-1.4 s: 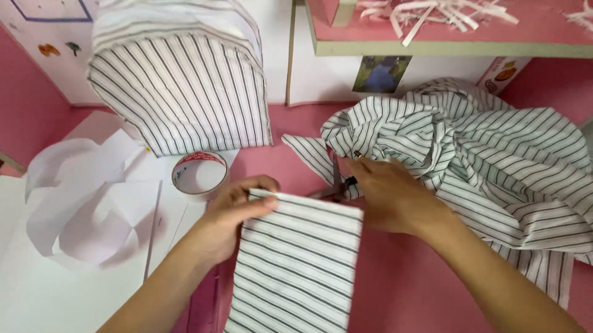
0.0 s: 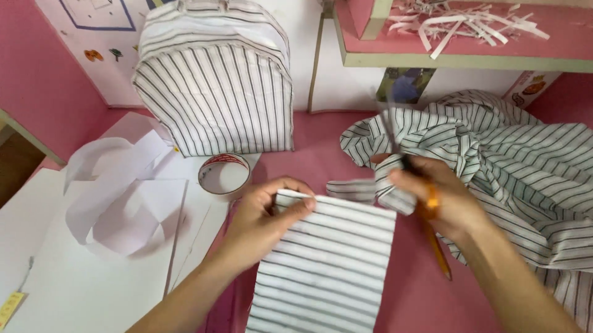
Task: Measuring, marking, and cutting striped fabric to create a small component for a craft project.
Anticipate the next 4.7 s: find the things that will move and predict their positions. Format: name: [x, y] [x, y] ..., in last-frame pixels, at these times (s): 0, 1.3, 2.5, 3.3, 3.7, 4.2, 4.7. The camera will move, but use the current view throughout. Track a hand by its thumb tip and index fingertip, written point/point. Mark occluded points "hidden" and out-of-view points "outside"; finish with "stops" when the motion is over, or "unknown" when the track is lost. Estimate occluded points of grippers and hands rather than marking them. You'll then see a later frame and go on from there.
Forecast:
striped fabric panel: [324, 266] [330, 263] [302, 151] [326, 170] [324, 175] [319, 173] [321, 178]
orange-handled scissors: [406, 165] [391, 221] [336, 252] [341, 242] stops
small striped fabric scrap: [380, 189] [378, 212] stops
left hand: [315, 204]/[313, 199] [335, 226]/[324, 199] [285, 183]/[289, 184] [312, 205]/[307, 204] [317, 206]/[309, 196] [315, 204]/[306, 194] [318, 206]/[307, 191]
right hand: [389, 177]/[388, 176] [359, 233]/[367, 207] [316, 280]/[334, 263] [328, 262]/[325, 260] [325, 265]/[323, 259] [319, 263]/[333, 272] [331, 265]/[326, 266]

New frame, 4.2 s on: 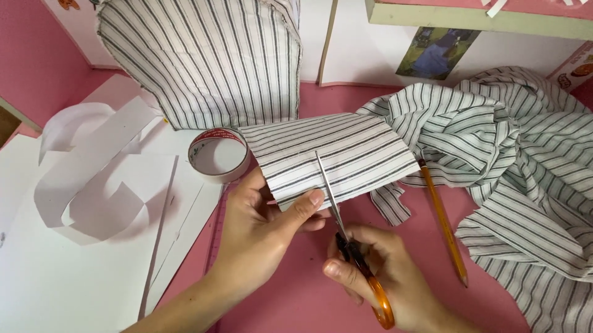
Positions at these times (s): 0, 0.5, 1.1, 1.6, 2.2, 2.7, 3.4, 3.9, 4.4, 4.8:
orange-handled scissors: [346, 240] [349, 242] [350, 243] [352, 236] [352, 234] [353, 233] [356, 233] [359, 236] [355, 233] [358, 239]
left hand: [321, 196]/[310, 181] [324, 199]/[312, 179] [326, 198]/[313, 174] [336, 213]/[333, 183] [327, 197]/[329, 185] [323, 192]/[312, 188] [327, 209]/[312, 195] [326, 214]/[308, 200] [326, 209]/[318, 195] [325, 194]/[325, 182]
right hand: [321, 264]/[337, 273] [337, 273]/[330, 267] [323, 271]/[335, 272] [331, 257]/[340, 264] [339, 253]/[333, 263] [337, 254]/[341, 268] [347, 254]/[336, 260] [353, 258]/[338, 264] [340, 259]/[343, 270] [345, 269]/[353, 288]

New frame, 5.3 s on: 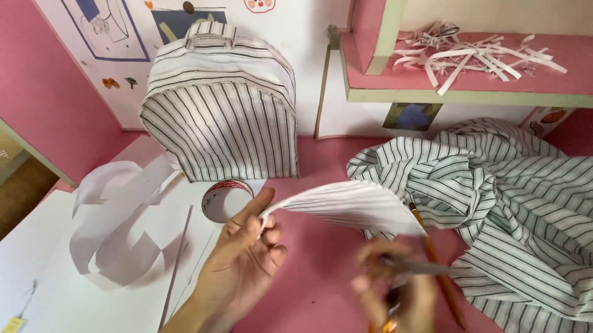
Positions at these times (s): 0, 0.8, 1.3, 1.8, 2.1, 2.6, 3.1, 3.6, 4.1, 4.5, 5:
striped fabric panel: [347, 203] [327, 208] [363, 244] [359, 255] [353, 268] [323, 188] [267, 152] [283, 198] [286, 198] [287, 202] [282, 197]
orange-handled scissors: [397, 277] [437, 213] [479, 194] [451, 200] [443, 206] [400, 270] [342, 277] stops
left hand: [256, 222]/[269, 191] [269, 204]/[283, 215] [328, 274]/[318, 285] [345, 285]/[334, 297] [340, 302]/[350, 280] [300, 228]/[295, 227] [273, 209]/[274, 197] [300, 232]/[301, 215] [304, 236]/[304, 217] [309, 243]/[302, 219] [306, 249]/[298, 222]
right hand: [354, 278]/[369, 258] [382, 237]/[401, 220] [421, 214]/[438, 197] [402, 213]/[420, 204] [394, 221]/[411, 208] [382, 324]/[354, 270] [330, 315]/[327, 296] [326, 325]/[318, 290] [319, 321]/[311, 298] [323, 324]/[313, 272] [326, 324]/[321, 304]

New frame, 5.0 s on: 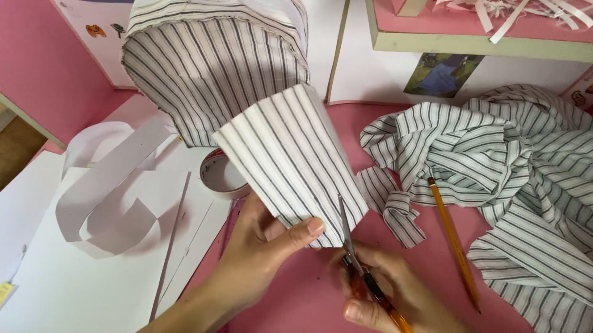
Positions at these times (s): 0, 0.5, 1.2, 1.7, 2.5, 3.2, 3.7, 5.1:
striped fabric panel: [292, 165] [288, 162] [291, 167] [294, 174] [294, 170] [296, 174] [297, 175] [302, 185]
left hand: [319, 226]/[310, 194] [328, 228]/[329, 214] [323, 221]/[322, 206] [325, 225]/[322, 209] [318, 218]/[311, 200] [322, 220]/[311, 192] [324, 220]/[312, 198] [319, 216]/[304, 198]
right hand: [339, 309]/[332, 285] [339, 315]/[341, 254] [338, 314]/[328, 285] [341, 316]/[333, 293] [330, 297]/[343, 296] [335, 297]/[341, 294] [328, 292]/[347, 295] [326, 292]/[342, 295]

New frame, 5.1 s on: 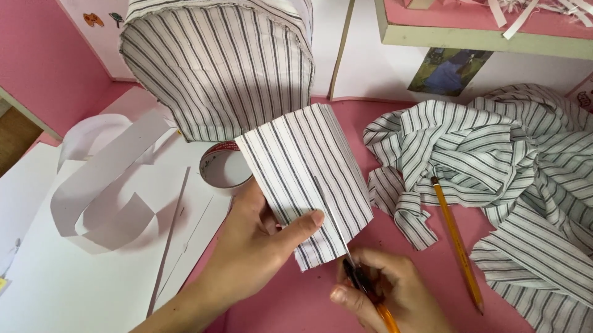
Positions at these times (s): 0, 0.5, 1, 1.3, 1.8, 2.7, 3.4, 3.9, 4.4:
striped fabric panel: [306, 182] [304, 182] [310, 186] [312, 185] [311, 185] [299, 160] [326, 177] [323, 173] [320, 172]
orange-handled scissors: [350, 261] [349, 259] [352, 263] [352, 264] [351, 264] [405, 284] [404, 217] [388, 227] [390, 225]
left hand: [323, 214]/[307, 195] [320, 212]/[307, 192] [325, 222]/[313, 190] [325, 225]/[316, 188] [325, 223]/[311, 187] [281, 176]/[255, 136] [341, 234]/[331, 168] [295, 175]/[310, 168] [303, 180]/[312, 171]
right hand: [328, 292]/[344, 295] [323, 294]/[339, 295] [335, 295]/[339, 301] [331, 293]/[342, 301] [328, 295]/[341, 294] [402, 327]/[379, 276] [377, 229]/[377, 243] [360, 241]/[368, 248] [365, 230]/[362, 234]

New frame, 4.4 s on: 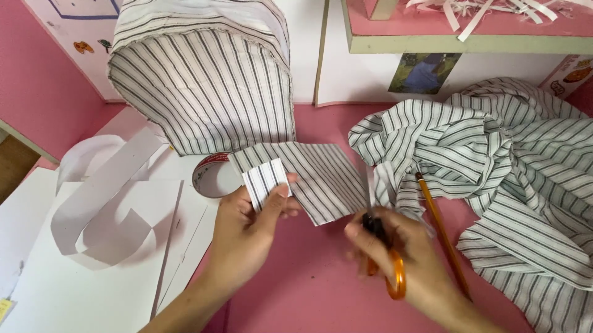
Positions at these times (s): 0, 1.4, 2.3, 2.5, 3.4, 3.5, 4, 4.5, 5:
striped fabric panel: [301, 179] [331, 171] [327, 186] [334, 186] [280, 125] [266, 118] [291, 143] [293, 147] [289, 145]
orange-handled scissors: [372, 224] [400, 210] [418, 204] [408, 216] [369, 248] [364, 248] [354, 244] stops
left hand: [285, 187]/[294, 177] [330, 232]/[333, 217] [317, 225]/[318, 210] [321, 234]/[331, 222] [266, 191]/[273, 192] [267, 186]/[270, 169] [286, 201]/[295, 194] [292, 202]/[299, 201] [294, 201]/[295, 190]
right hand: [348, 231]/[347, 235] [355, 238]/[342, 220] [358, 232]/[387, 250] [361, 245]/[343, 234] [352, 296]/[334, 243] [340, 297]/[347, 206] [336, 283]/[324, 241] [347, 279]/[321, 243] [341, 272]/[328, 246]

